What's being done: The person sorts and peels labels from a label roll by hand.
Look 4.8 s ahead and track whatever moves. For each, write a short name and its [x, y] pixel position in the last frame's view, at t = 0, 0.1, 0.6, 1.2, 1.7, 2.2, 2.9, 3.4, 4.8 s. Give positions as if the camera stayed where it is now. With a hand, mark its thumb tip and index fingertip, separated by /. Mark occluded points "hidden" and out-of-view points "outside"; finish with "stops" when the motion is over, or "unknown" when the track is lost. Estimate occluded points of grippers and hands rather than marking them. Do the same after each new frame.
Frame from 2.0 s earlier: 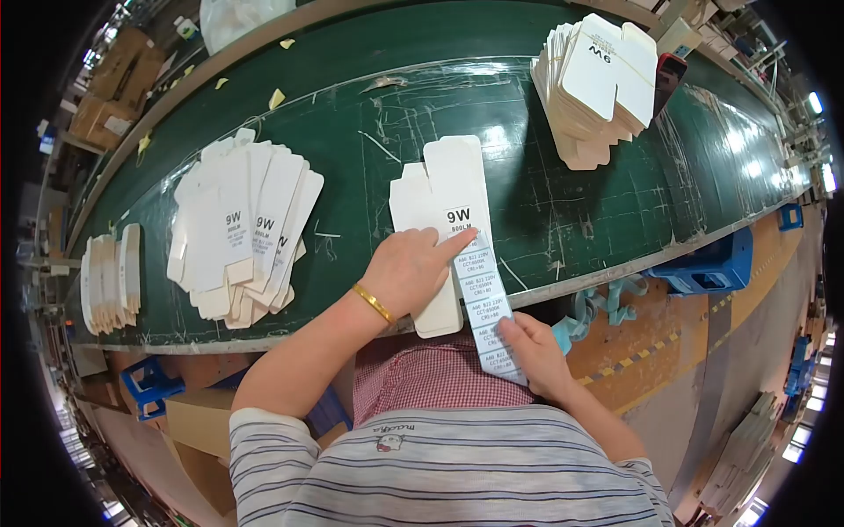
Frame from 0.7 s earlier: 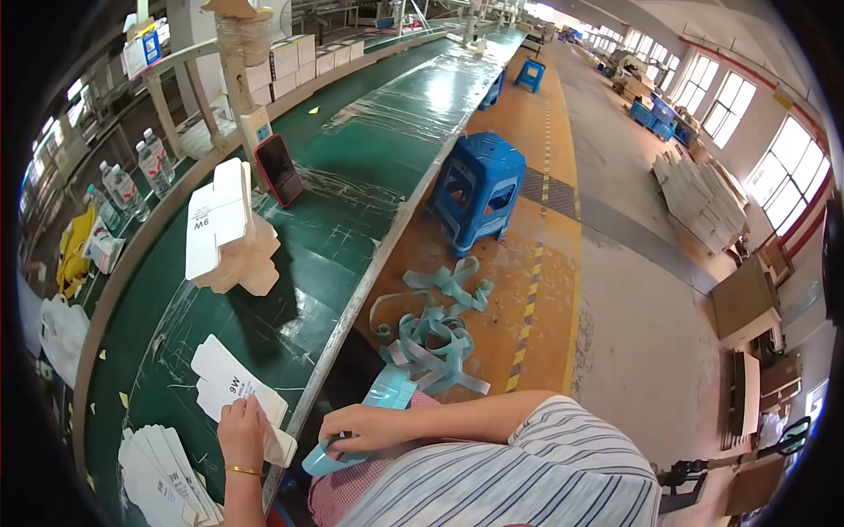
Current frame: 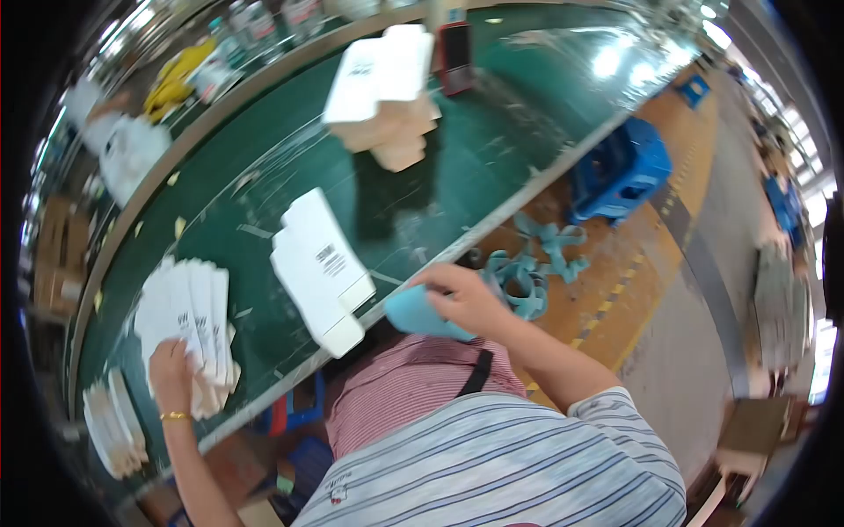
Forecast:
long label strip with blue backing: [419, 312] [412, 299] [447, 258] [480, 210] [454, 263] [416, 257] [423, 306] [344, 291] [341, 289]
left hand: [186, 355]/[184, 342] [218, 354]/[215, 342] [451, 316]/[454, 301] [471, 289]/[468, 268] [413, 269]/[429, 250] [358, 261]/[367, 227] [65, 183]/[66, 170] [103, 222]/[109, 207] [334, 304]/[332, 286]
right hand: [430, 297]/[412, 287] [425, 288]/[408, 280] [456, 226]/[436, 217] [527, 172]/[512, 150] [498, 245]/[486, 238] [458, 301]/[445, 276] [776, 179]/[773, 174] [624, 314]/[616, 303] [353, 296]/[367, 294]

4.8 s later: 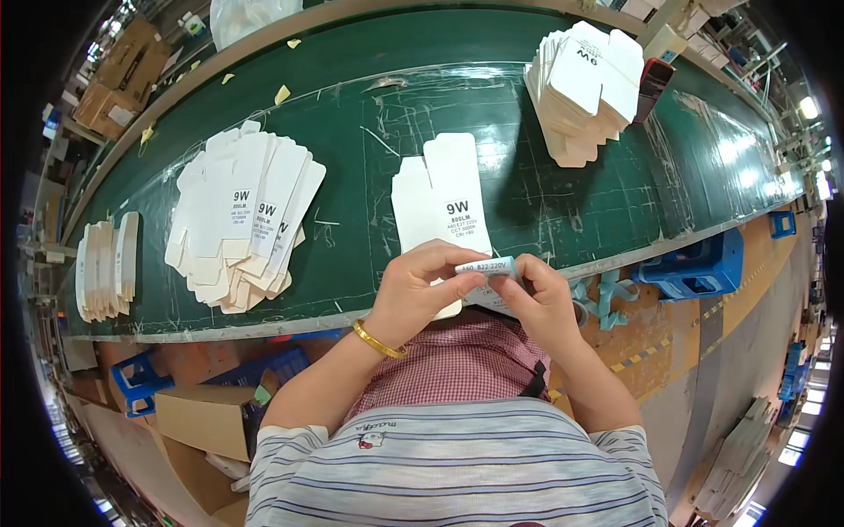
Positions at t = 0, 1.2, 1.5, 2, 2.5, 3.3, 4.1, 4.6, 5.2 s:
long label strip with blue backing: [485, 269] [664, 305] [684, 354] [677, 353] [673, 357] [744, 400] [685, 197] [325, 256] [480, 385]
left hand: [472, 282]/[478, 261] [642, 327]/[665, 308] [693, 332]/[687, 332] [688, 338]/[677, 335] [614, 311]/[607, 306] [681, 409]/[698, 395] [695, 92]/[666, 66] [162, 372]/[157, 361] [525, 454]/[527, 376]
right hand: [494, 282]/[506, 285] [669, 313]/[659, 312] [700, 353]/[694, 355] [683, 350]/[679, 359] [734, 345]/[727, 341] [814, 288]/[807, 266] [598, 346]/[607, 313] [560, 321]/[553, 297] [568, 365]/[565, 361]

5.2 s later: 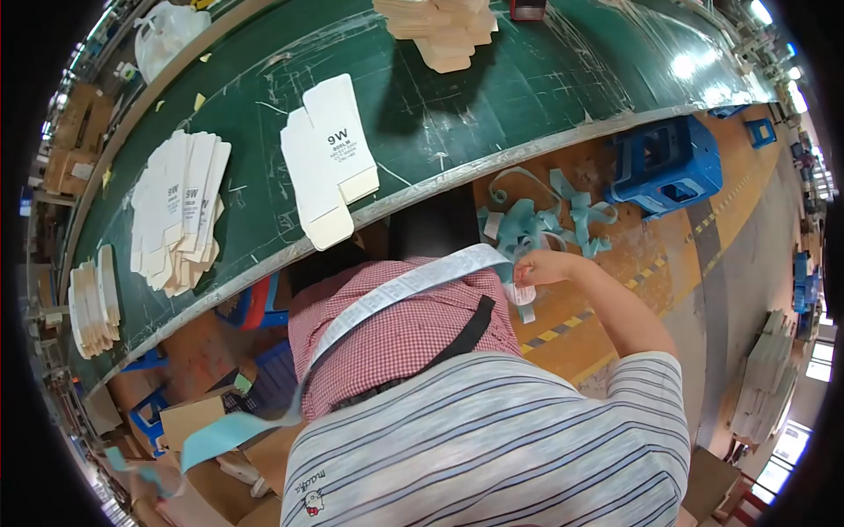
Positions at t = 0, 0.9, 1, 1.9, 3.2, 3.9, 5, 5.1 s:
long label strip with blue backing: [376, 300] [327, 245] [245, 272] [497, 259] [392, 299] [493, 270] [505, 299] [519, 278]
left hand: [257, 296]/[278, 212] [139, 313]/[146, 284] [110, 340]/[112, 325] [497, 346]/[459, 150] [212, 347]/[200, 306] [450, 279]/[472, 191] [190, 357]/[181, 322] [177, 385]/[172, 369]
right hand: [523, 284]/[520, 281] [524, 207]/[511, 173] [537, 231]/[527, 204] [554, 227]/[570, 216] [488, 287]/[481, 257] [558, 241]/[570, 226] [759, 175]/[763, 161] [762, 145]/[768, 133]

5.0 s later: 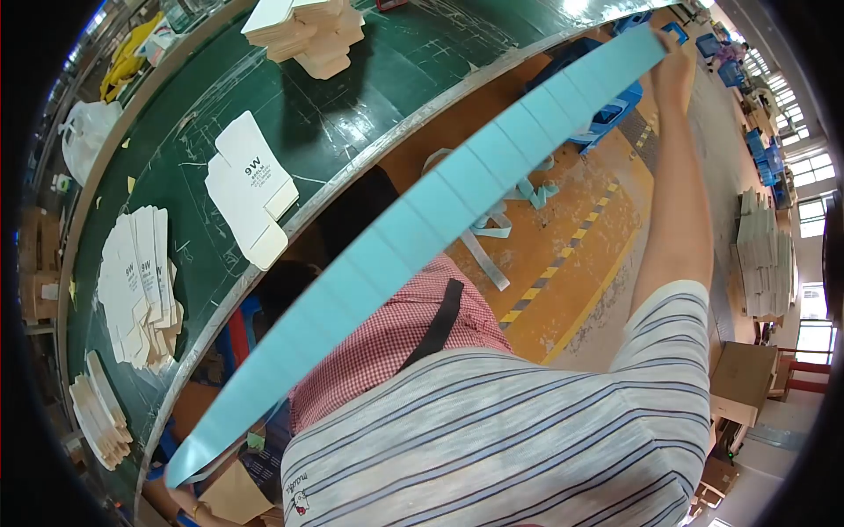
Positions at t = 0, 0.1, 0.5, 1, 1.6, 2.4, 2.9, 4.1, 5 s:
long label strip with blue backing: [415, 227] [445, 221] [322, 106] [258, 117] [383, 216] [347, 124] [288, 96] [495, 177] [387, 84]
left hand: [181, 410]/[165, 380] [196, 462]/[187, 449] [255, 283]/[133, 153] [139, 286]/[130, 220] [145, 463]/[142, 459] [284, 262]/[205, 145] [174, 188]/[196, 119] [142, 412]/[138, 402] [270, 180]/[290, 101]
right hand: [654, 48]/[653, 34] [632, 8]/outside [359, 23]/outside [595, 43]/[590, 35] [632, 60]/[628, 45] [392, 90]/[382, 76] [401, 70]/[401, 62] [704, 30]/[707, 26] [501, 47]/[500, 39]

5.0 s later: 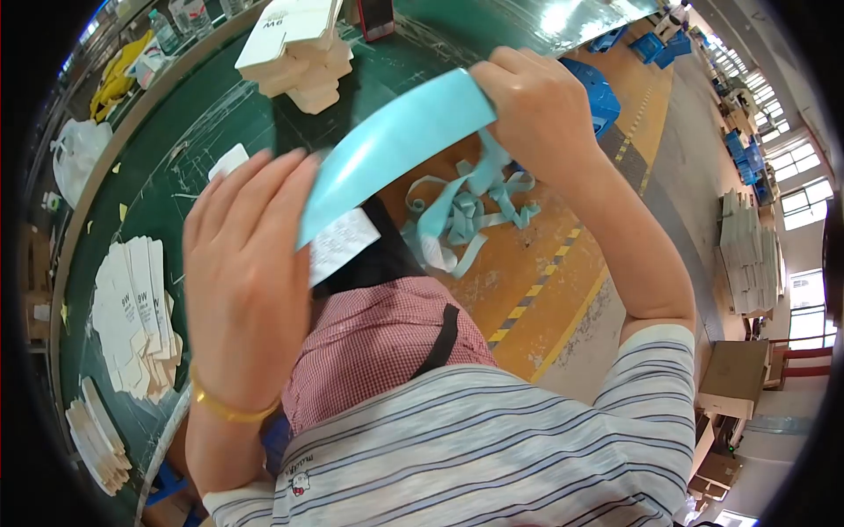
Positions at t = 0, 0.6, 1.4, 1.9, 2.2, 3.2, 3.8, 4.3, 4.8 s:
long label strip with blue backing: [389, 142] [375, 156] [529, 187] [547, 123] [552, 94] [522, 178] [246, 280] [259, 342] [436, 166]
left hand: [286, 236]/[304, 164] [170, 295]/[181, 233] [195, 279]/[229, 214] [175, 136]/[213, 99] [159, 100]/[180, 79] [60, 298]/[65, 281] unknown
right hand: [490, 97]/[489, 89] [580, 138]/[569, 125] [691, 186]/[690, 173] [680, 171]/[680, 155] [679, 154]/[679, 134] [676, 182]/[676, 180] [548, 156]/[541, 149] [429, 279]/[387, 247] [635, 153]/[625, 142]

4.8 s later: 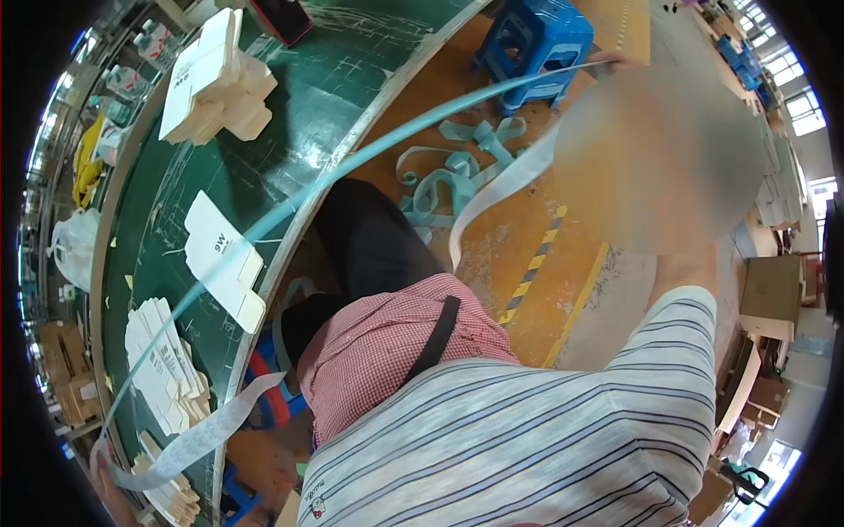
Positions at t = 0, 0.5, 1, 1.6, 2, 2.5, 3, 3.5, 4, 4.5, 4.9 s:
long label strip with blue backing: [336, 171] [335, 330] [268, 297] [391, 286] [327, 346] [289, 375] [354, 312] [301, 366] [344, 293] [313, 307] [382, 267]
left hand: [163, 375]/[171, 371] [215, 376]/[220, 383] [236, 348]/[245, 341] [289, 396]/[293, 382] [310, 383]/[301, 364] [273, 428]/[273, 410] [311, 387]/[302, 369] [287, 399]/[281, 383] [277, 394]/[274, 380] [302, 328]/[300, 318] [272, 392]/[271, 379]
right hand: [605, 73]/[590, 63] [519, 76]/[498, 65] [325, 219]/[338, 214] [585, 45]/[583, 41] [325, 287]/[314, 277] [319, 330]/[323, 320] [408, 154]/[406, 141] [226, 174]/[231, 174] [456, 148]/[467, 154] [314, 264]/[310, 256] [552, 91]/[546, 94]

